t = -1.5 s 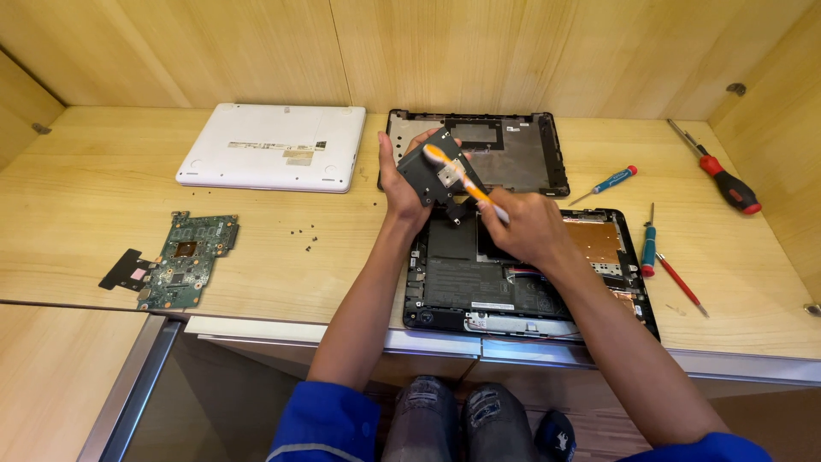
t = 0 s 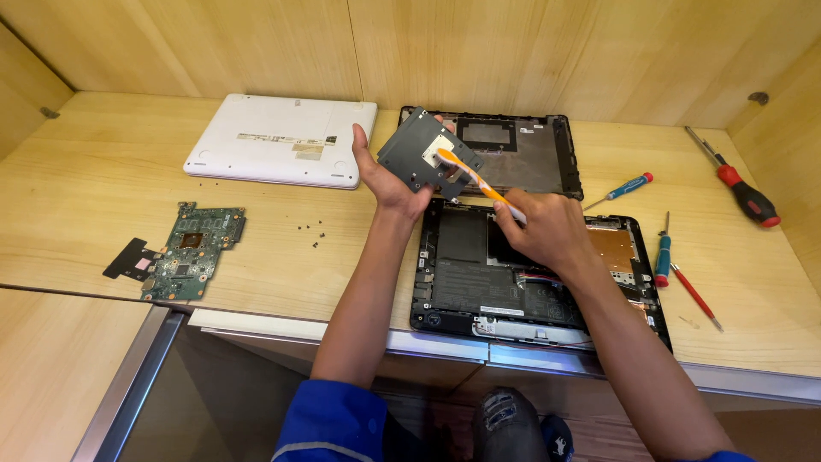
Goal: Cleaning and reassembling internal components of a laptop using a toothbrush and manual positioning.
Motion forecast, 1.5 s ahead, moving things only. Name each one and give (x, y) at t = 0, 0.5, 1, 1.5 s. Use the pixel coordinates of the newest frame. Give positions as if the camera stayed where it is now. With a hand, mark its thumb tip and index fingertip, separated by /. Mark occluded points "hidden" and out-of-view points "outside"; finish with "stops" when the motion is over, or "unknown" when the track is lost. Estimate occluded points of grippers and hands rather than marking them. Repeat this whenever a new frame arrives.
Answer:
dark gray metal heatsink plate: (426, 154) (424, 157) (443, 168) (413, 161)
left hand: (354, 124)/(426, 108) (355, 125)/(420, 113) (380, 123)/(452, 126) (341, 125)/(411, 117)

